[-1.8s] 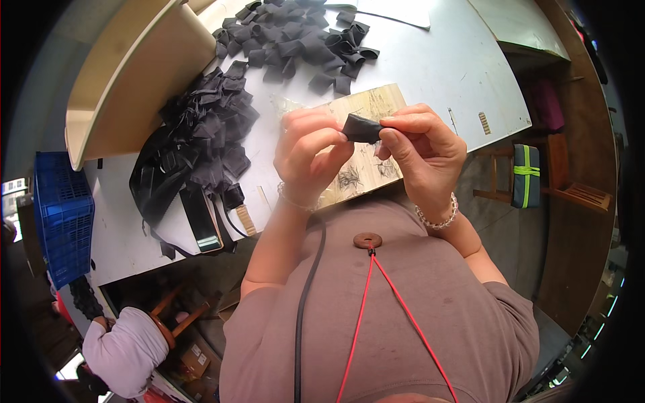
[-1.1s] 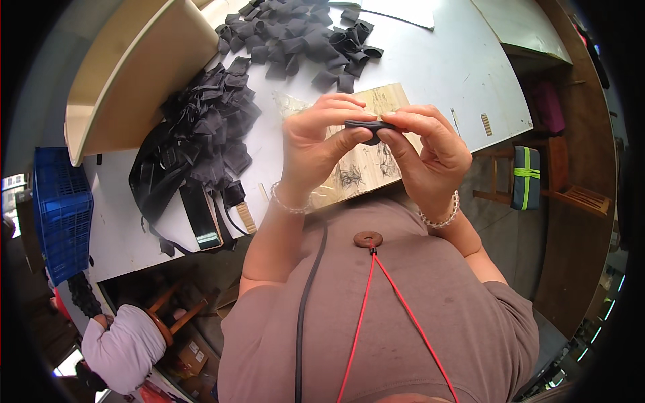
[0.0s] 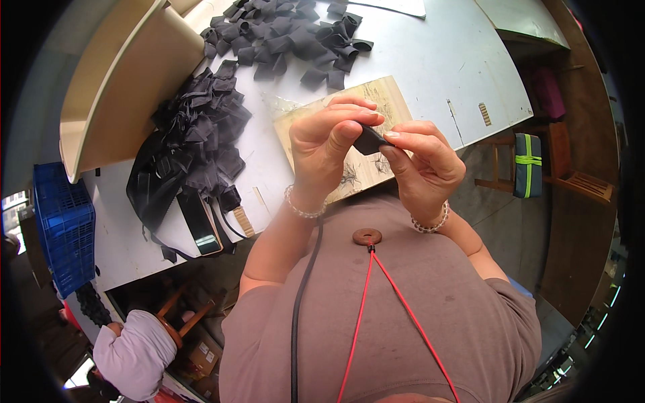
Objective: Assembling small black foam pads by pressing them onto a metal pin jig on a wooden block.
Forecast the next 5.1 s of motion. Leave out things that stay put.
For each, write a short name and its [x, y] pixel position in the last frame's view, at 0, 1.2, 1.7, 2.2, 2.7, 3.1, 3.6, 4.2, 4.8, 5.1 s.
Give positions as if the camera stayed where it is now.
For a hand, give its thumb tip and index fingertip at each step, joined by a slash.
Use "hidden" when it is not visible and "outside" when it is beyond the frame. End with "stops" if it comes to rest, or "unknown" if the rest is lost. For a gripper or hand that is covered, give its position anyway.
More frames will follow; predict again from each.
small black fabric pad: [370, 140] [354, 135] [360, 133] [361, 137] [368, 137] [368, 140] [360, 137] [365, 135] [360, 134] [361, 132]
left hand: [356, 131]/[373, 118] [360, 143]/[359, 125] [363, 141]/[368, 123] [360, 135]/[366, 121] [360, 133]/[369, 123] [365, 139]/[370, 127] [366, 143]/[365, 128] [375, 145]/[375, 126] stops
right hand: [379, 150]/[390, 136] [365, 141]/[371, 125] [371, 143]/[382, 134] [372, 140]/[379, 128] [370, 144]/[382, 135] [370, 146]/[383, 138] [373, 138]/[378, 129] [379, 143]/[388, 136] stops

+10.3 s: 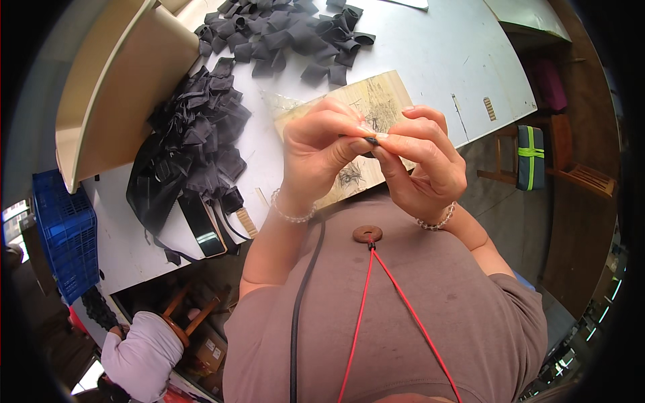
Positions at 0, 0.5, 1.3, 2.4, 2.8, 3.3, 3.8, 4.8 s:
small black fabric pad: [369, 144] [371, 141] [364, 134] [364, 137] [391, 132] [361, 131] [359, 130] [375, 91]
left hand: [370, 149]/[369, 134] [368, 146]/[370, 130] [358, 134]/[351, 103] [363, 138]/[357, 119] [391, 138]/[386, 119] [345, 124]/[347, 114] [340, 128]/[350, 121] [346, 85]/[348, 72]
right hand: [374, 146]/[382, 140] [374, 141]/[381, 138] [389, 139]/[400, 114] [375, 133]/[380, 122] [413, 130]/[406, 119] [373, 140]/[379, 124] [363, 137]/[366, 120] [368, 112]/[381, 79]

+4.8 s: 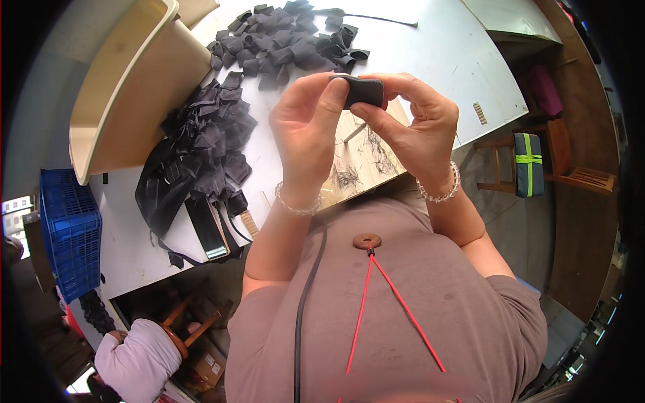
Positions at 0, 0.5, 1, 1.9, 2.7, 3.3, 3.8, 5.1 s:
small black fabric pad: [361, 92] [352, 95] [358, 116] [350, 130] [358, 133] [359, 134] [360, 134] [337, 42]
left hand: [336, 87]/[339, 78] [338, 91]/[341, 81] [343, 117]/[348, 104] [363, 137]/[359, 113] [368, 142]/[367, 121] [368, 144]/[368, 123] [371, 143]/[370, 124] [282, 105]/[273, 90]
right hand: [356, 110]/[365, 80] [354, 105]/[353, 97] [371, 125]/[369, 110] [362, 138]/[365, 125] [366, 139]/[372, 133] [365, 140]/[369, 134] [365, 139]/[370, 134] [354, 33]/[349, 39]

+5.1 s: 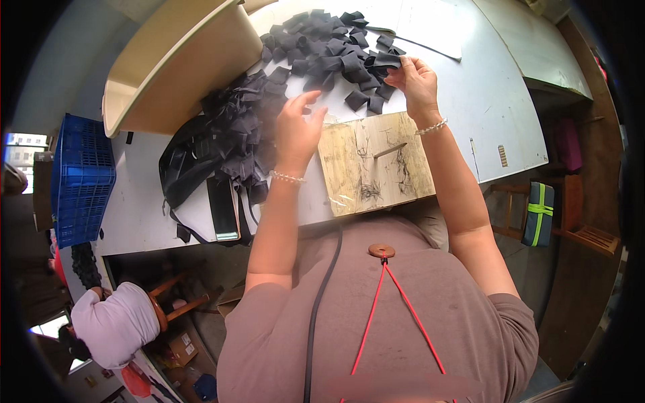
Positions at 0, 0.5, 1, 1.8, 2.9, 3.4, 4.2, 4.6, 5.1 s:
small black fabric pad: hidden hidden [307, 112] [356, 156] [364, 167] [372, 168] [377, 185] [377, 199] [393, 186]
left hand: [324, 111]/[317, 95] [285, 116]/[282, 109] [296, 120]/[288, 105] [353, 175]/[351, 159] [362, 177]/[365, 160] [367, 174]/[369, 158] [374, 185]/[371, 165] [378, 201]/[369, 180] [377, 183]/[369, 172]
right hand: [402, 58]/[396, 63] [421, 96]/[415, 86] [404, 185]/[401, 173] [368, 180]/[371, 176] [377, 176]/[378, 168] [362, 206]/[374, 192] [386, 191]/[383, 189] [387, 204]/[387, 204] [409, 179]/[398, 186]

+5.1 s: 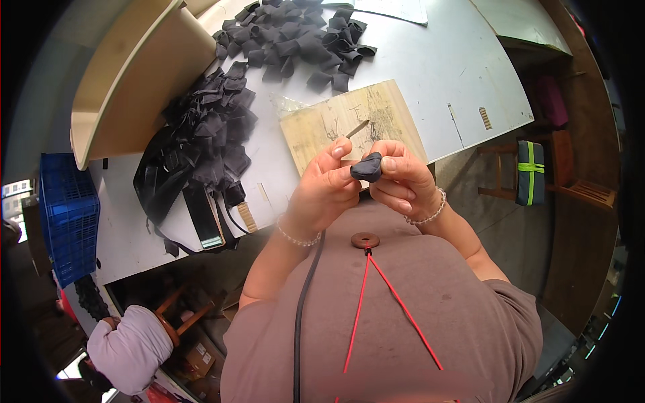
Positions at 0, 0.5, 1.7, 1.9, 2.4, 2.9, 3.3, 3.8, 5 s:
small black fabric pad: [367, 168] [372, 140] [375, 136] [379, 135] [372, 136] [377, 135] [369, 138] [375, 139] [370, 139]
left hand: [348, 168]/[338, 156] [342, 143]/[337, 128] [373, 133]/[375, 119] [375, 132]/[371, 119] [351, 126]/[351, 115] [366, 136]/[357, 125] [341, 131]/[367, 139] [373, 138]/[374, 118] [366, 128]/[375, 121]
right hand: [384, 157]/[372, 167] [396, 122]/[385, 148] [383, 126]/[375, 139] [386, 126]/[376, 141] [381, 129]/[382, 145] [386, 132]/[384, 147] [383, 133]/[376, 149] [386, 131]/[378, 143] [380, 138]/[372, 149]

